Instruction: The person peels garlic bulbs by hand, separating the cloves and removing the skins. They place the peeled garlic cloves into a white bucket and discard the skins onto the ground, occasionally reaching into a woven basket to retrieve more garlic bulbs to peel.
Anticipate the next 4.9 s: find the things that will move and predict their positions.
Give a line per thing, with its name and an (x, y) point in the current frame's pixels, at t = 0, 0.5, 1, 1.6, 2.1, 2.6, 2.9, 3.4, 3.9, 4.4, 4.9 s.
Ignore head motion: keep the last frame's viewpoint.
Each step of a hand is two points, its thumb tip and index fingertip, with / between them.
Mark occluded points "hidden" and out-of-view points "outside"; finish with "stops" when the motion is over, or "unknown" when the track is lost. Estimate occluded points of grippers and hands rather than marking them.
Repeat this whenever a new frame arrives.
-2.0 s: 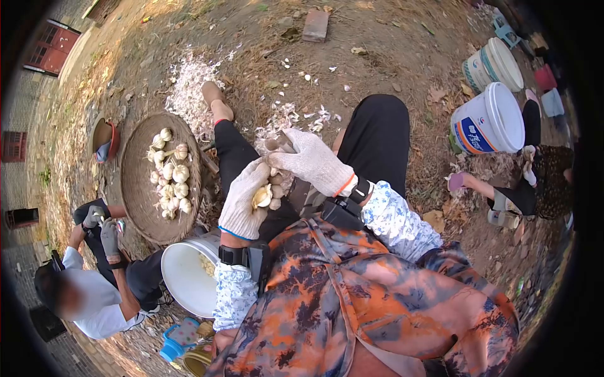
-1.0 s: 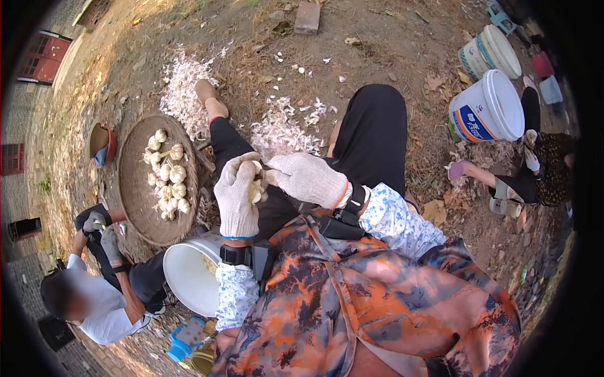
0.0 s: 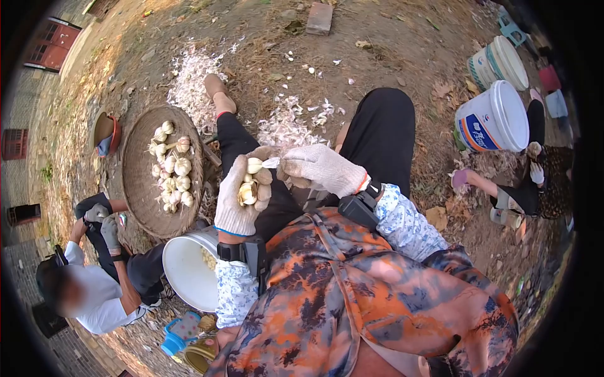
partly peeled garlic bulb: (248, 192) (264, 188) (265, 185) (253, 186) (260, 191) (246, 188) (257, 187) (256, 187) (250, 181) (264, 176) (268, 179)
small metal knife: (281, 155) (282, 151) (282, 153) (289, 147) (283, 148) (296, 140) (283, 148) (289, 145) (295, 140) (277, 157) (281, 152)
left hand: (238, 158)/(263, 150) (256, 155)/(261, 148) (257, 153)/(270, 159) (247, 156)/(266, 156) (257, 158)/(273, 161) (239, 155)/(260, 155) (249, 156)/(265, 153) (252, 154)/(271, 151) (239, 154)/(255, 152) (253, 151)/(271, 158) (257, 153)/(273, 156)
right hand: (285, 166)/(287, 176) (275, 166)/(282, 165) (276, 165)/(281, 160) (280, 162)/(283, 170) (281, 163)/(279, 162) (288, 158)/(286, 164) (274, 168)/(280, 163) (279, 156)/(278, 162) (285, 157)/(282, 149) (267, 172)/(272, 167) (268, 171)/(273, 165)

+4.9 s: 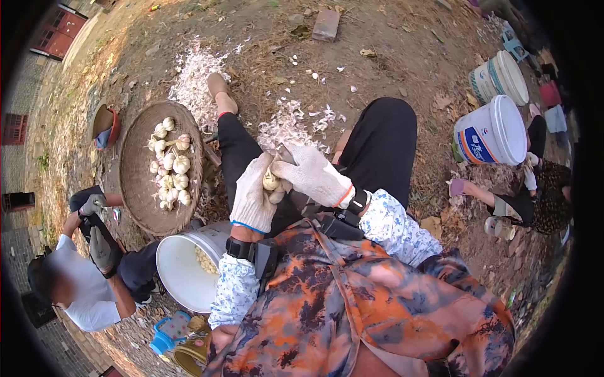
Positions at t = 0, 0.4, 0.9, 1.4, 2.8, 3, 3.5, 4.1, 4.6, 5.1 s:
partly peeled garlic bulb: (271, 181) (266, 187) (264, 192) (257, 192) (264, 189) (265, 189) (259, 191) (265, 178) (255, 179) (256, 175)
small metal knife: (286, 156) (301, 143) (289, 148) (278, 168) (289, 147) (291, 147) (298, 142) (278, 175) (281, 155) (266, 155)
handful of peeled garlic cloves: hidden hidden hidden hidden hidden hidden hidden hidden (240, 176) (200, 201)
left hand: (261, 155)/(277, 159) (264, 158)/(277, 161) (266, 160)/(276, 161) (254, 160)/(267, 159) (266, 159)/(270, 150) (266, 157)/(275, 151) (262, 156)/(274, 153) (249, 154)/(261, 151) (219, 163)/(231, 153) (180, 194)/(186, 183)
right hand: (272, 174)/(277, 167) (281, 152)/(279, 158) (280, 157)/(282, 145) (275, 176)/(283, 174) (280, 162)/(282, 165) (284, 158)/(283, 159) (289, 158)/(285, 163) (269, 186)/(265, 164) (266, 168)/(266, 169) (259, 169)/(257, 167)

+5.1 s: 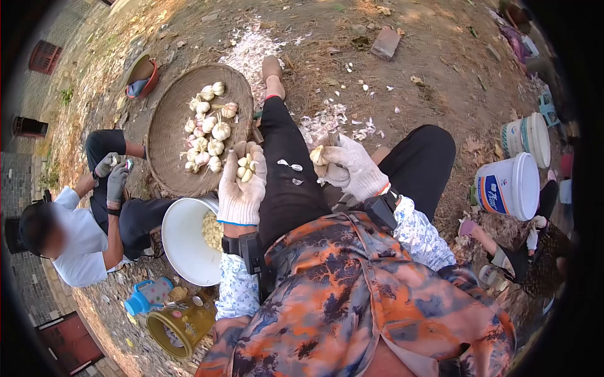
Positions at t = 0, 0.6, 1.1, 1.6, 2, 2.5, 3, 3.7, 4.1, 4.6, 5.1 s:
partly peeled garlic bulb: (318, 156) (297, 175) (316, 171) (323, 170) (338, 176) (332, 177) (341, 169) (340, 164) (340, 161) (324, 157) (337, 147)
small metal knife: (333, 141) (316, 155) (344, 153) (350, 159) (363, 157) (353, 161) (365, 153) (369, 153) (373, 146) (396, 128) (369, 132)
left hand: (227, 154)/(238, 145) (283, 180)/(285, 169) (301, 167)/(306, 157) (309, 172)/(307, 150) (325, 180)/(335, 165) (328, 188)/(324, 184) (326, 197)/(327, 192) (337, 172)/(344, 146) (341, 160)/(340, 142) (318, 129)/(333, 137) (348, 146)/(350, 128)
right hand: (324, 151)/(320, 150) (304, 166)/(303, 163) (331, 168)/(321, 162) (334, 182)/(331, 166) (349, 171)/(340, 159) (340, 168)/(335, 171) (351, 157)/(346, 167) (354, 164)/(350, 166) (358, 159)/(354, 160) (381, 138)/(372, 133) (354, 139)/(354, 134)

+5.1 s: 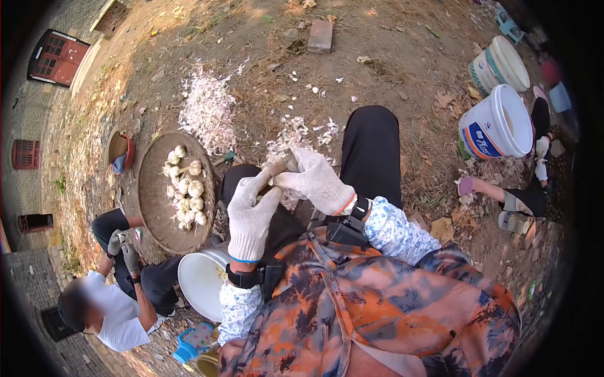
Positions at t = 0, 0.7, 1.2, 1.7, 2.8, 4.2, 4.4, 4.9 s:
partly peeled garlic bulb: (263, 191) (262, 223) (262, 220) (270, 224) (276, 219) (276, 206) stops
small metal knife: (292, 162) (287, 184) (279, 198) (280, 200) (295, 185) hidden hidden (304, 182)
left hand: (272, 186)/(270, 168) (260, 199)/(271, 188) (257, 196)/(260, 183) (267, 199)/(278, 191) (270, 189)/(283, 187) (266, 186)/(275, 201) (269, 189)/(282, 198) (271, 184)/(282, 196)
right hand: (278, 176)/(279, 169) (278, 194)/(285, 177) (275, 209)/(281, 202) (281, 212)/(285, 208) (288, 195)/(297, 190) (285, 214)/(278, 208) (284, 214)/(279, 210) (290, 201)/(287, 194)

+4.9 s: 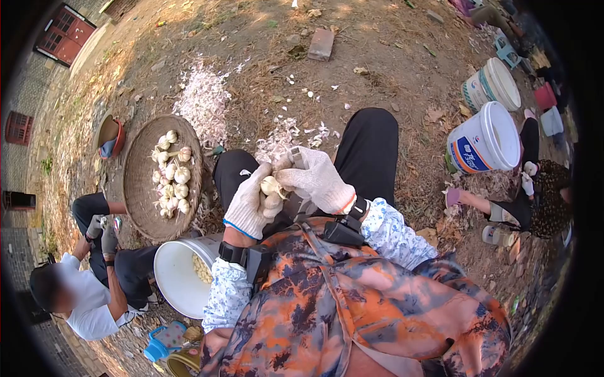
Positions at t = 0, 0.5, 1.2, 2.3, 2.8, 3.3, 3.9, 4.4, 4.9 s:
partly peeled garlic bulb: (270, 186) (273, 172) (273, 192) (260, 191) (261, 186) (263, 180) (275, 179) (274, 183) (260, 180)
small metal knife: (298, 159) (296, 155) (290, 167) (294, 149) (273, 172) (277, 173) (290, 166) (282, 175) (291, 164)
left hand: (264, 162)/(275, 174) (271, 169)/(271, 158) (275, 171)/(278, 163) (265, 159)/(273, 146) (245, 156)/(265, 165) (253, 156)/(264, 166) (263, 165)/(275, 165) (268, 167)/(275, 166) (250, 162)/(264, 158)
right hand: (283, 176)/(280, 170) (281, 161)/(282, 164) (283, 174)/(285, 170) (281, 160)/(282, 169) (264, 185)/(268, 176) (268, 178)/(264, 159) (283, 177)/(282, 169) (272, 186)/(277, 177) (299, 155)/(291, 155)

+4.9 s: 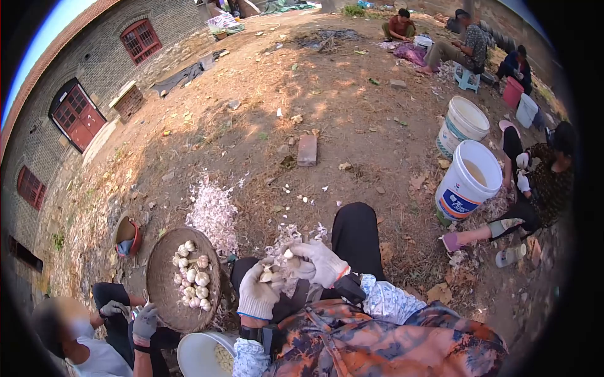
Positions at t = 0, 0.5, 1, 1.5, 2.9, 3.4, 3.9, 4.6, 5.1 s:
partly peeled garlic bulb: (267, 276) (274, 283) (262, 287) (264, 288) (265, 283) (274, 279) (276, 272) (281, 271) (239, 291)
small metal knife: (287, 262) (292, 253) (275, 273) hidden (293, 254) (279, 272) (288, 259) (289, 259) (240, 278)
left hand: (258, 264)/(268, 260) (267, 265)/(278, 263) (256, 265)/(267, 267) (260, 266)/(269, 265) (259, 261)/(272, 264) (258, 262)/(268, 264) (263, 265)/(273, 266) (188, 325)/(187, 322) (246, 298)/(236, 288)
right hand: (292, 255)/(286, 255) (280, 264)/(280, 256) (274, 279)/(274, 278) (276, 278)/(279, 281) (283, 264)/(284, 268) (277, 281)/(276, 271) (277, 265)/(280, 257) (282, 267)/(282, 269) (241, 285)/(243, 288)

